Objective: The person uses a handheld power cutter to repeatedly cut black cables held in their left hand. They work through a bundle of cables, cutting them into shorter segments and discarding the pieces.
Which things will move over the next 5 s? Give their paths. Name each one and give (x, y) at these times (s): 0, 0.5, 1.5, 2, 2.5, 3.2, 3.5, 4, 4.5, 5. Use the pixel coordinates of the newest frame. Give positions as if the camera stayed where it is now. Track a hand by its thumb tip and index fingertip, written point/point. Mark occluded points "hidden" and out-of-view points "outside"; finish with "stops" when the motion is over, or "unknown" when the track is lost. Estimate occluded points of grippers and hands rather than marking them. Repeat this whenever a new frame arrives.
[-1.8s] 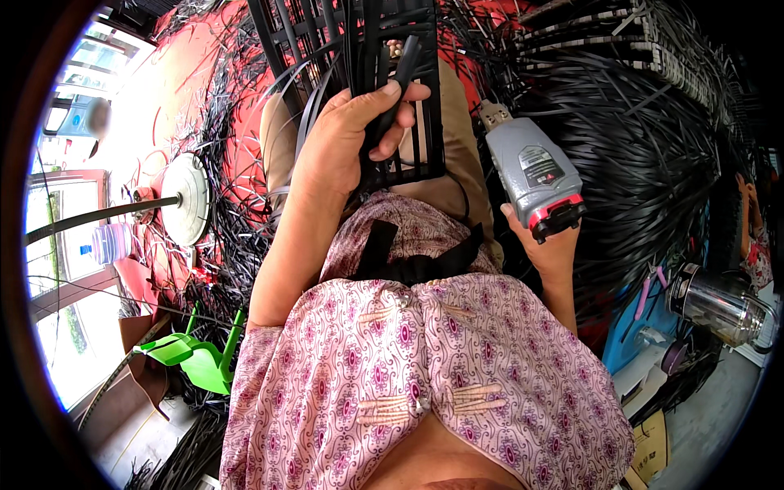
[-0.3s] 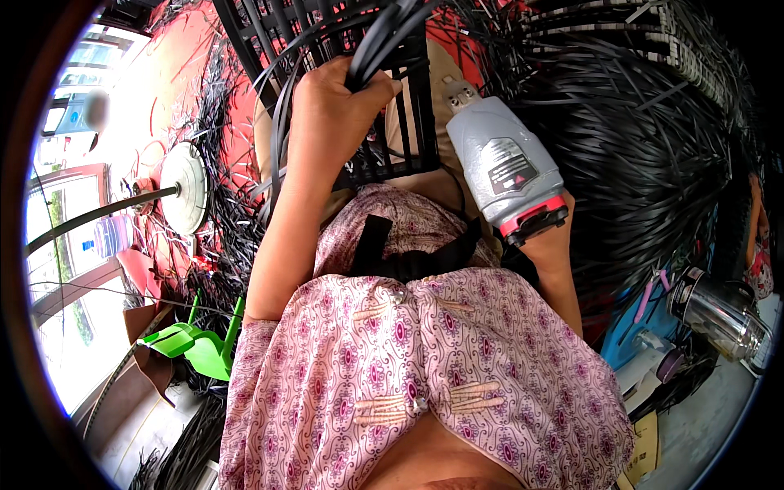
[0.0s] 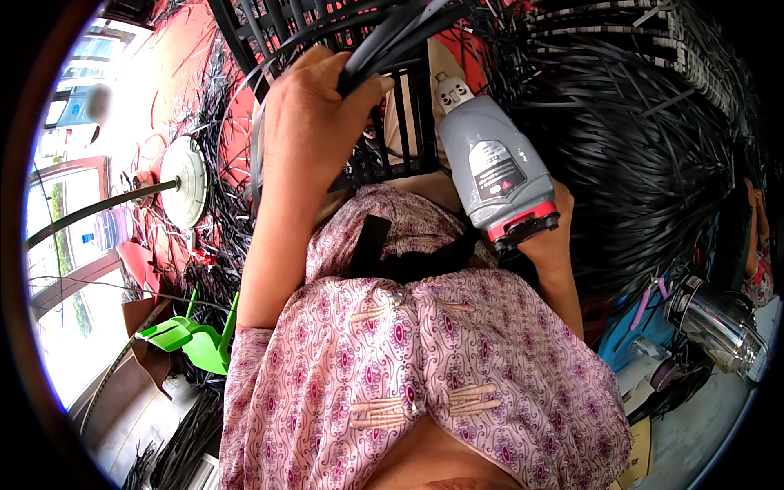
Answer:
gray and red pneumatic staple gun: (494, 165) (490, 163) (473, 161) (465, 158) (544, 166) (535, 174) (529, 171) (527, 171) stops
bundle of black plastic strips: (371, 58) (374, 54) (375, 55) (376, 52) (259, 72) (312, 63) (322, 62) (311, 58) stops
left hand: (384, 82)/(358, 82) (383, 76)/(363, 73) (384, 77)/(364, 68) (387, 71)/(357, 71) (290, 71)/(319, 79) (347, 70)/(365, 63) (364, 73)/(357, 75) (307, 55)/(346, 53) (323, 56)/(355, 54) (350, 58)/(353, 70)
right hand: (488, 208)/(508, 147) (488, 202)/(506, 147) (475, 188)/(498, 137) (473, 184)/(494, 138) (513, 209)/(533, 194) (513, 217)/(530, 202) (505, 210)/(523, 198) (504, 209)/(524, 198) (504, 211)/(522, 199) (509, 217)/(524, 194)

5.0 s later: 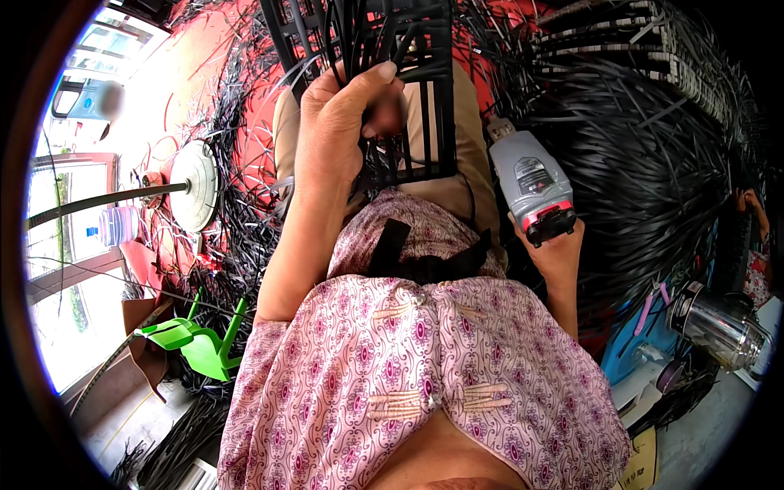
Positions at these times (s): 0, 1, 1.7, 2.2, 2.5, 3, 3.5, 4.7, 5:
gray and red pneumatic staple gun: (530, 180) (507, 167) (489, 165) (485, 160) (485, 157) (486, 155) (482, 154) (662, 140) (652, 162)
bundle of black plastic strips: (353, 59) (419, 67) (419, 70) (417, 68) (417, 68) (418, 67) (419, 63) (271, 72) (273, 75)
left hand: (386, 64)/(388, 75) (421, 87)/(397, 82) (418, 89)/(397, 81) (417, 89)/(397, 81) (418, 89)/(395, 82) (419, 89)/(396, 81) (420, 83)/(397, 75) (286, 76)/(298, 85) (289, 80)/(303, 88)
right hand: (518, 220)/(532, 198) (500, 202)/(519, 164) (493, 196)/(512, 154) (488, 191)/(508, 150) (489, 189)/(508, 148) (489, 187)/(508, 147) (488, 188)/(509, 144) (649, 137)/(663, 137) (584, 80)/(596, 72)

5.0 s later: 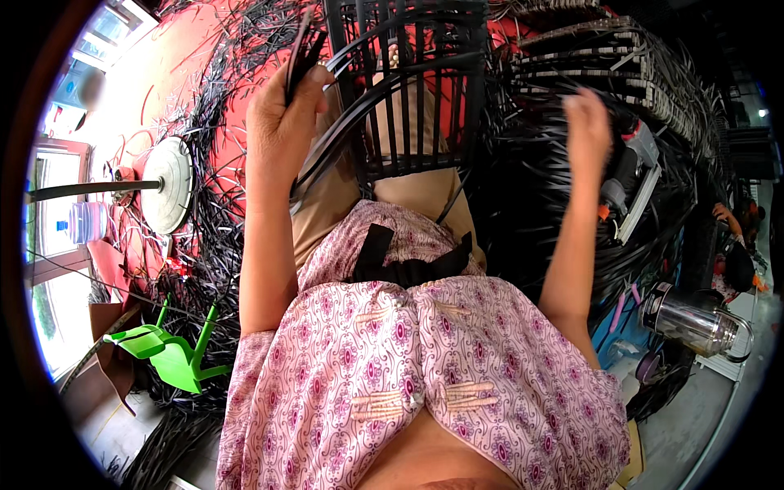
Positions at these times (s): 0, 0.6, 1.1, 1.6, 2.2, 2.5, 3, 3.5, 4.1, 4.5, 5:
bundle of black plastic strips: (300, 64) (287, 33) (283, 40) (270, 93) (401, 157) (405, 153) (408, 155) (430, 143) (450, 151) (460, 100) (405, 89)
black woven basket frame: (407, 80) (361, 73) (362, 82) stops
left hand: (318, 71)/(325, 83) (305, 30)/(298, 38) (299, 41)/(299, 51) (314, 103)/(336, 118) (421, 202)/(408, 194) (421, 195)/(429, 168) (411, 172)/(432, 169) (414, 156)/(424, 171) (443, 179)/(429, 157) (456, 114)/(443, 124) (394, 105)/(390, 117)
right hand: (572, 103)/(581, 96) (438, 55)/(407, 71) (437, 62)/(405, 81) (453, 100)/(436, 97) (412, 179)/(402, 157) (397, 166)/(415, 141) (416, 164)/(423, 155) (443, 131)/(447, 125) (455, 140)/(457, 134) (462, 90)/(460, 74) (501, 135)/(503, 122)

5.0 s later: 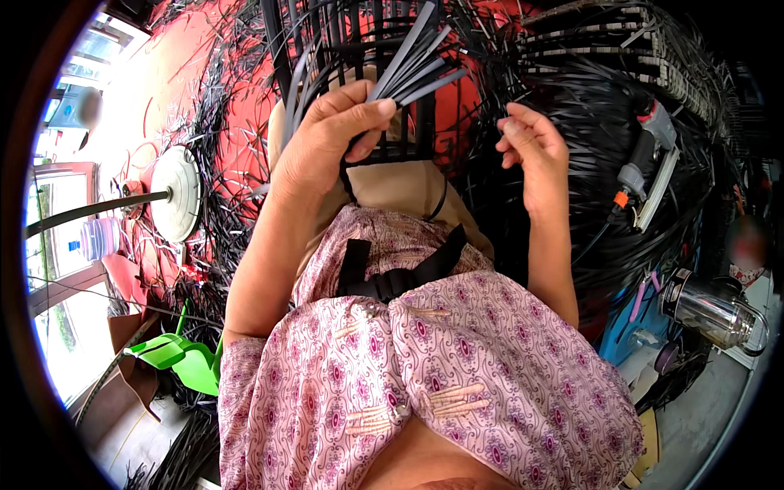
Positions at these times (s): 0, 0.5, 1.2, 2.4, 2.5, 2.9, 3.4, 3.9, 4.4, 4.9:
gray and red pneumatic staple gun: (648, 153) (648, 147) (657, 148) (512, 148) (507, 149) (502, 147) (498, 139) (542, 137) (539, 163) (527, 160)
bundle of black plastic strips: (398, 83) (385, 75) (365, 62) (375, 53) (375, 53) (376, 55) (376, 56) (306, 71) (278, 107) (360, 65)
left hand: (388, 102)/(385, 115) (375, 90)/(377, 87) (390, 84)/(386, 88) (392, 64)/(374, 77) (392, 64)/(373, 77) (393, 64)/(375, 76) (392, 66)/(374, 76) (335, 80)/(345, 80) (262, 100)/(359, 103) (355, 66)/(381, 85)
right hand: (510, 124)/(510, 108) (653, 148)/(672, 149) (645, 157)/(669, 152) (481, 195)/(487, 177) (477, 197)/(482, 183) (483, 198)/(477, 174) (478, 188)/(477, 166) (507, 182)/(516, 175) (512, 203)/(522, 196) (503, 200)/(516, 187)

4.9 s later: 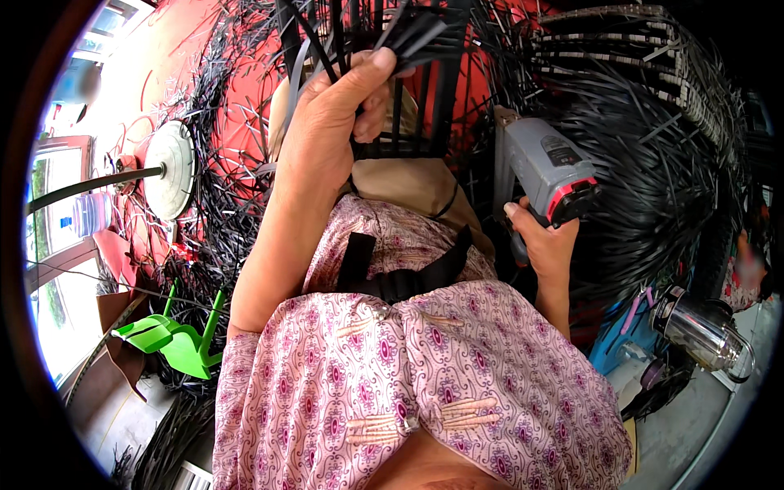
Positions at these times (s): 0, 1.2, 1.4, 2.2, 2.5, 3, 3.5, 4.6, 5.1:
gray and red pneumatic staple gun: (544, 169) (523, 161) (522, 159) (518, 151) (538, 144) (554, 170) (526, 160) (511, 148) (555, 155)
bundle of black plastic strips: (380, 49) (409, 44) (408, 45) (409, 46) (410, 48) (410, 47) (412, 48) (413, 48) (373, 52)
left hand: (375, 50)/(400, 74) (421, 66)/(410, 64) (419, 64)/(406, 63) (421, 64)/(406, 62) (426, 77)/(410, 56) (425, 77)/(415, 66) (416, 73)/(406, 59) (419, 68)/(408, 61) (377, 75)/(371, 71)
right hand: (513, 206)/(527, 194) (486, 205)/(506, 166) (486, 203)/(507, 164) (484, 195)/(498, 164) (497, 186)/(514, 171) (513, 207)/(535, 190) (491, 206)/(506, 183) (481, 186)/(495, 168) (516, 190)/(531, 182)

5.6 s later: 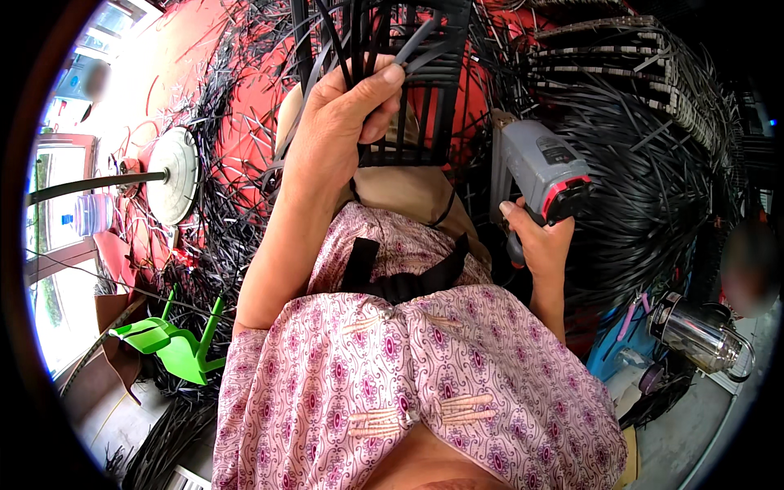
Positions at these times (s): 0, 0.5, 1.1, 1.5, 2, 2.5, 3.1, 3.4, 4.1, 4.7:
gray and red pneumatic staple gun: (540, 169) (543, 167) (514, 169) (504, 167) (503, 160) (546, 174) (540, 173) (540, 173) (539, 173) (521, 174)
bundle of black plastic strips: (371, 64) (402, 67) (414, 75) (411, 76) (413, 73) (373, 60) (378, 66) (386, 65) (422, 81) (424, 79)
left hand: (393, 67)/(403, 73) (422, 89)/(413, 92) (424, 89)/(394, 93) (420, 89)/(399, 82) (425, 85)/(399, 91) (391, 67)/(413, 102) (379, 63)/(416, 86) (397, 75)/(404, 86) (429, 103)/(424, 91) (419, 101)/(413, 73)
right hand: (508, 205)/(521, 199) (510, 203)/(524, 193) (485, 208)/(503, 185) (482, 206)/(503, 169) (483, 197)/(496, 173) (511, 207)/(525, 200) (507, 209)/(522, 200) (507, 208)/(521, 199) (504, 208)/(522, 189) (488, 216)/(506, 196)

